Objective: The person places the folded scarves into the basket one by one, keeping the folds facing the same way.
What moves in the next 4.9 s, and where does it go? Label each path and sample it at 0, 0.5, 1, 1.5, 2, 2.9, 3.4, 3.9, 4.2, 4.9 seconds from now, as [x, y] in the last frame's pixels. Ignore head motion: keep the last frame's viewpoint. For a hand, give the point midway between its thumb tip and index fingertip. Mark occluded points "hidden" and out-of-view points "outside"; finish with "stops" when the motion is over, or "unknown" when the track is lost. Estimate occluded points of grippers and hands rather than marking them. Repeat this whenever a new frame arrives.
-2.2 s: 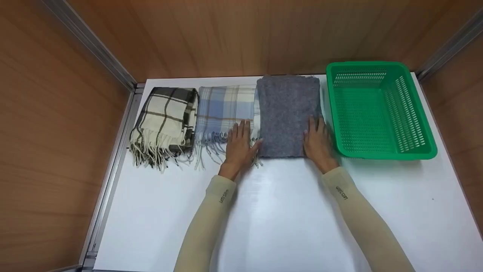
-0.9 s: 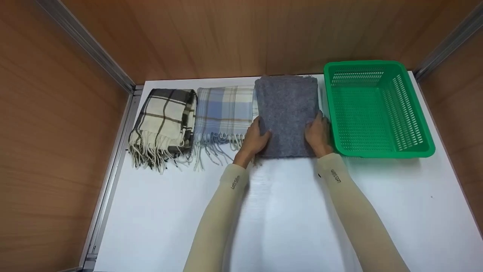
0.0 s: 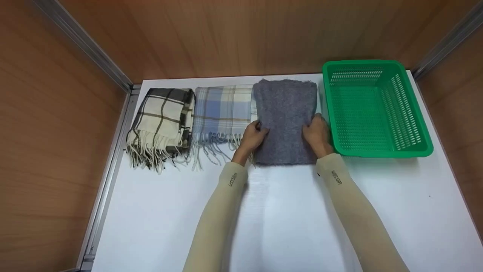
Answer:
gray folded scarf: [285, 122] [285, 125] [285, 128] [285, 132] [286, 133] [296, 123] [300, 120] [307, 116] [315, 115] [327, 114]
left hand: [261, 122] [264, 124] [261, 127] [261, 128] [260, 130] [266, 122] [270, 118] [277, 115] [284, 114] [295, 113]
right hand: [306, 121] [305, 122] [304, 122] [303, 124] [305, 122] [318, 112] [325, 108] [335, 105] [343, 104] [357, 103]

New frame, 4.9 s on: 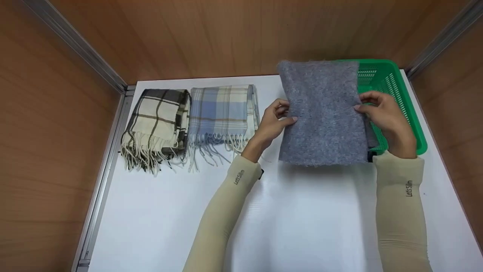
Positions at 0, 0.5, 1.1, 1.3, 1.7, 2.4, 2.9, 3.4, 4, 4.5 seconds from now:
gray folded scarf: [323, 113] [333, 112] [344, 109] [348, 109] [356, 107] [368, 108] [373, 108] [364, 113] stops
left hand: [291, 113] [300, 111] [310, 108] [313, 108] [320, 107] [333, 106] [339, 104] [335, 110] [311, 111] [286, 112]
right hand: [352, 103] [362, 101] [375, 97] [379, 96] [387, 94] [400, 94] [407, 93] [394, 107] [380, 103] [366, 103]

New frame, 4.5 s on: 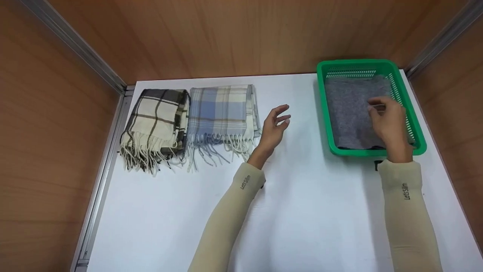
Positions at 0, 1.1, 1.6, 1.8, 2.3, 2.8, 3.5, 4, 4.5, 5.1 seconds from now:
light blue plaid scarf: [222, 116] [222, 116] [222, 116] [222, 116] [222, 116] [222, 117] [226, 116] [227, 118] [234, 124] [241, 128]
left hand: [285, 112] [242, 127] [223, 125] [215, 125] [206, 124] [199, 122] [195, 124] [200, 129] [204, 133] [209, 138]
right hand: [366, 103] [330, 113] [316, 120] [311, 123] [293, 131] [283, 133] [280, 131] [278, 125] [276, 124] [273, 125]

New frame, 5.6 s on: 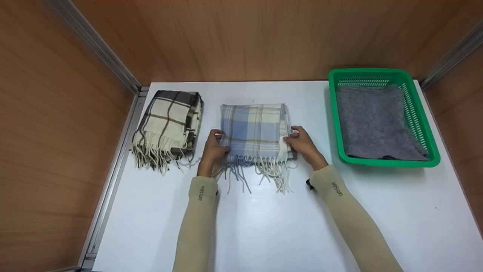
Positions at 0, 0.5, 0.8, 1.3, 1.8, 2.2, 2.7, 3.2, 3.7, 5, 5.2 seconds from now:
light blue plaid scarf: [255, 136] [258, 139] [260, 141] [261, 142] [263, 143] [265, 143] [269, 142] [274, 140] [280, 136] [304, 126] [309, 125]
left hand: [223, 140] [223, 137] [226, 138] [230, 138] [231, 139] [233, 139] [236, 138] [240, 137] [243, 133] [265, 122] [268, 122]
right hand: [284, 132] [287, 134] [286, 135] [287, 137] [289, 136] [292, 136] [297, 134] [303, 132] [310, 128] [337, 116] [341, 116]

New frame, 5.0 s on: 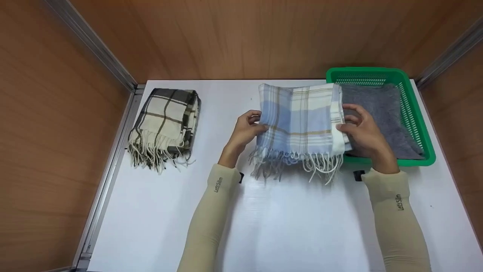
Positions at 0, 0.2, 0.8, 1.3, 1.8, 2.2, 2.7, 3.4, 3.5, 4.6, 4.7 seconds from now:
light blue plaid scarf: [302, 125] [306, 124] [316, 122] [324, 122] [333, 122] [339, 122] [347, 123] [357, 121] [356, 121] [368, 115] [369, 115]
left hand: [263, 121] [266, 120] [275, 118] [283, 118] [291, 118] [297, 119] [303, 120] [314, 118] [314, 118] [324, 120] [327, 119]
right hand: [335, 115] [339, 115] [350, 113] [358, 114] [369, 114] [376, 114] [385, 113] [397, 112] [396, 112] [407, 106] [407, 105]

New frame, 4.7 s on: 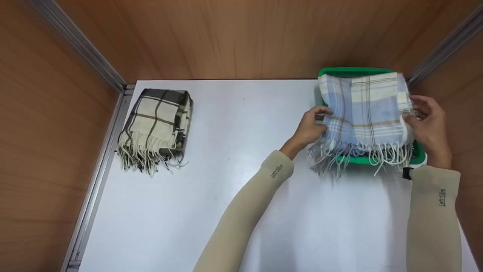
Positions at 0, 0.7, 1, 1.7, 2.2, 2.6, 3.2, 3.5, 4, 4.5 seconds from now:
left hand: [325, 120] [333, 121] [337, 124] [343, 142] [343, 143] [342, 143] [343, 143] [334, 135] [295, 121] [260, 120]
right hand: [404, 105] [403, 102] [404, 105] [391, 111] [380, 124] [375, 127] [378, 125] [376, 119] [356, 113] [336, 118]

